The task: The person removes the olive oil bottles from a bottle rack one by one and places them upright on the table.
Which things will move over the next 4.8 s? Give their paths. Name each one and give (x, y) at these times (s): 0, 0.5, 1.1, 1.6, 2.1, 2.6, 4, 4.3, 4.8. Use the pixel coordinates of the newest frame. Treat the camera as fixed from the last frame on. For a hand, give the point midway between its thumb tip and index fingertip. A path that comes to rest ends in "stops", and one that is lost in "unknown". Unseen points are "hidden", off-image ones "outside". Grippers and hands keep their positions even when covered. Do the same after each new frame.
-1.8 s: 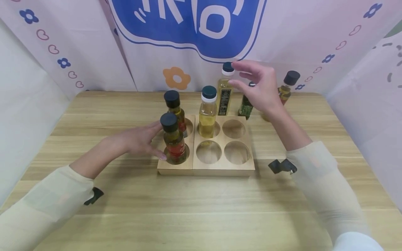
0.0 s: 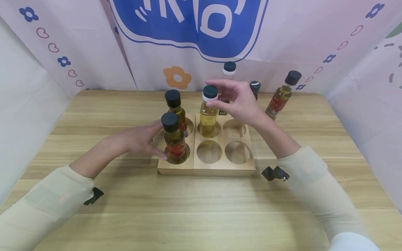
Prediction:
clear yellow oil bottle with green cap: (209, 114) (208, 114) (209, 114) (209, 113) (209, 112) (209, 111) (212, 107) (212, 105) (211, 102)
right hand: (202, 94) (202, 95) (202, 94) (203, 95) (203, 94) (203, 92) (208, 83) (208, 81) (208, 74)

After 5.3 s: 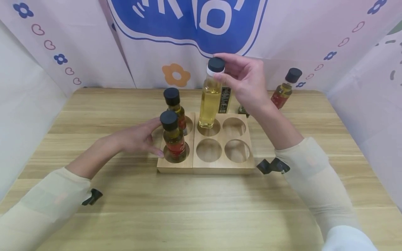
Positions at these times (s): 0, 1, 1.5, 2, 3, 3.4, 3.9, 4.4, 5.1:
clear yellow oil bottle with green cap: (210, 95) (209, 87) (207, 83) (203, 79) (198, 86) stops
right hand: (208, 67) (206, 59) (204, 55) (199, 52) (191, 62) (189, 63) (186, 65) (187, 64) (187, 61)

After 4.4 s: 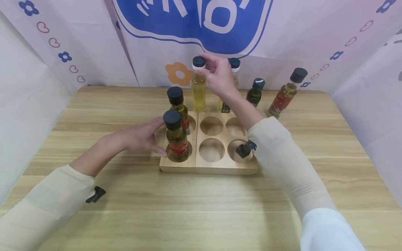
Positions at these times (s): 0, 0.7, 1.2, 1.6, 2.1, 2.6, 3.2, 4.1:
right hand: (191, 63) (191, 60) (195, 64) (201, 80) (217, 101) (233, 122) (243, 132) (243, 132)

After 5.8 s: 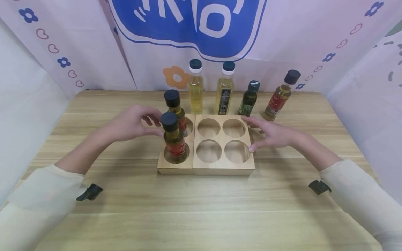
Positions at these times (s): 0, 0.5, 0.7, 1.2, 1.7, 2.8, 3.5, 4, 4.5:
red-label olive oil bottle with black cap: (174, 139) (174, 139) (174, 139) (174, 139) (175, 140) (172, 126) (160, 119) (153, 116) (147, 109)
left hand: (160, 130) (163, 123) (168, 123) (170, 122) (171, 122) (167, 102) (152, 89) (144, 84) (135, 76)

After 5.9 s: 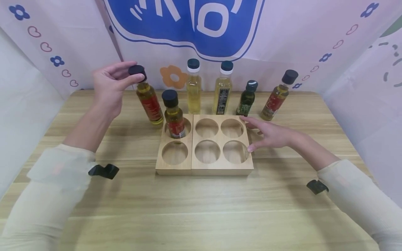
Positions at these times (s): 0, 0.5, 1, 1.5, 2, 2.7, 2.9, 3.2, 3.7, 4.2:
red-label olive oil bottle with black cap: (148, 98) (153, 95) (157, 92) (158, 93) (160, 93) stops
left hand: (136, 69) (143, 68) (148, 67) (150, 68) (152, 68) (155, 68) (156, 68) (158, 68) (156, 67) (152, 66)

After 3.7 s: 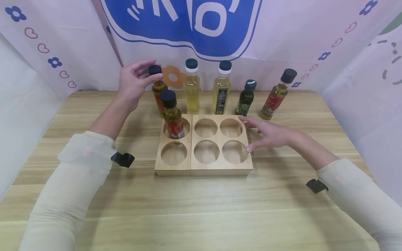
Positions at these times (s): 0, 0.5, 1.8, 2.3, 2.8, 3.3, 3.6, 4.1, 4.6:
left hand: (154, 68) (150, 66) (171, 100) stops

